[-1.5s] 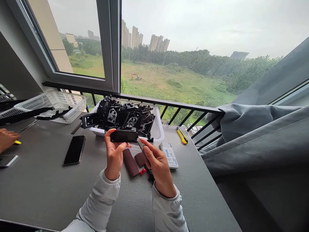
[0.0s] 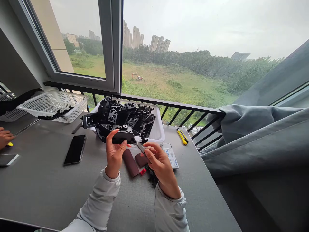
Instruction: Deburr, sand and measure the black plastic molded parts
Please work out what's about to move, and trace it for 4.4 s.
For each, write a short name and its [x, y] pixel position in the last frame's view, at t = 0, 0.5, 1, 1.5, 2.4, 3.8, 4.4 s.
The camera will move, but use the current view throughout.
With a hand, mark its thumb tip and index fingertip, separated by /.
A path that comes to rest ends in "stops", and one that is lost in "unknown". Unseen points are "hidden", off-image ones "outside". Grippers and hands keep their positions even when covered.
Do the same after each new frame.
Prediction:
black plastic molded part: [120, 135] [120, 135] [119, 135] [114, 136] [115, 136] [116, 135] [125, 137]
metal file with yellow-black handle: [152, 162] [152, 163] [152, 162] [158, 166] [159, 164] [159, 162] [153, 164]
left hand: [127, 141]/[118, 131] [130, 141]/[118, 126] [131, 142]/[122, 127] [130, 144]/[125, 131] [132, 143]/[122, 128] [132, 140]/[119, 127] [133, 141]/[128, 130]
right hand: [145, 148]/[142, 145] [143, 149]/[139, 144] [141, 149]/[137, 143] [143, 148]/[142, 152] [145, 147]/[144, 150] [147, 147]/[145, 148] [140, 150]/[134, 145]

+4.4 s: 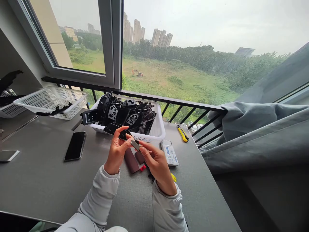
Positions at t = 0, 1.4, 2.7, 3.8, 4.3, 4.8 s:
black plastic molded part: [125, 134] [126, 134] [131, 139] [129, 137] [129, 136] [128, 133]
left hand: [133, 138]/[128, 127] [133, 140]/[132, 133] [138, 147]/[138, 139] [132, 138]/[130, 131] [135, 141]/[132, 134] [136, 146]/[133, 136]
right hand: [140, 147]/[134, 142] [142, 147]/[140, 153] [138, 155]/[138, 160] [138, 147]/[135, 147] [138, 146]/[136, 146] [139, 145]/[137, 143]

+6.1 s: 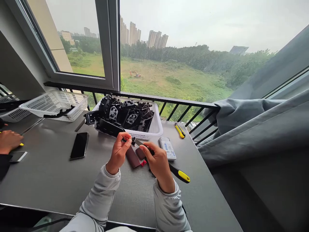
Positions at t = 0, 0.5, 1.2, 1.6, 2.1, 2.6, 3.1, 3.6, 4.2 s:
black plastic molded part: [113, 130] [122, 160] [114, 168] [115, 161] [115, 158] stops
metal file with yellow-black handle: [160, 159] [141, 198] [129, 215] [135, 200] [132, 203] [131, 204] [133, 204] [131, 206] [131, 206]
left hand: [130, 139]/[130, 138] [122, 172]/[121, 166] [120, 186]/[118, 175] [121, 176]/[118, 170] [121, 172]/[118, 167] [120, 170]/[118, 164] [119, 171]/[118, 164] [117, 169]/[118, 165] [116, 169]/[118, 164]
right hand: [141, 145]/[140, 147] [140, 174]/[135, 165] [124, 178]/[125, 179] [126, 166]/[126, 172] [127, 174]/[124, 174] [126, 177]/[122, 174] [126, 179]/[123, 171] [124, 183]/[122, 173] [124, 184]/[121, 172]

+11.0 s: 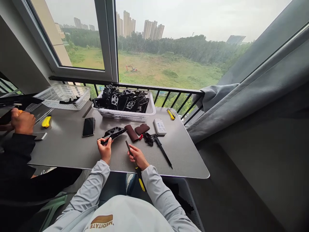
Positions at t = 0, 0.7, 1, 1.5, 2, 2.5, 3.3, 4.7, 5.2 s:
black plastic molded part: [113, 134] [126, 139] [127, 141] [127, 142] [128, 141] [128, 142] [128, 142] [120, 143] [117, 144]
left hand: [110, 138]/[103, 141] [118, 143]/[113, 142] [118, 146]/[115, 144] [119, 148]/[117, 145] [122, 147]/[117, 145] [122, 146]/[119, 145] [120, 147]/[119, 146] [129, 149]/[128, 148] [129, 147]/[128, 149]
right hand: [130, 149]/[127, 145] [130, 151]/[127, 145] [125, 155]/[123, 149] [123, 155]/[122, 149] [125, 155]/[123, 149] [125, 155]/[123, 149] [124, 156]/[122, 150] [135, 147]/[135, 147] [137, 146]/[131, 147]

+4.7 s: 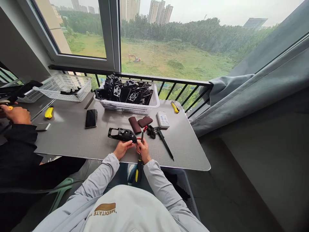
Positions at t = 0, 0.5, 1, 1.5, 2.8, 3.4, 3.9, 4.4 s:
black plastic molded part: [122, 135] [119, 135] [117, 136] [117, 136] [122, 131] [116, 130] stops
left hand: [131, 141]/[130, 140] [132, 139]/[130, 140] [130, 137]/[131, 139] [131, 137]/[132, 139] [131, 138]/[126, 136] stops
right hand: [137, 139]/[137, 139] [140, 138]/[133, 139] [131, 143]/[132, 140] [132, 142]/[131, 141] [133, 142]/[129, 138] [129, 146]/[130, 144] [129, 145]/[130, 143] [130, 143]/[130, 141]

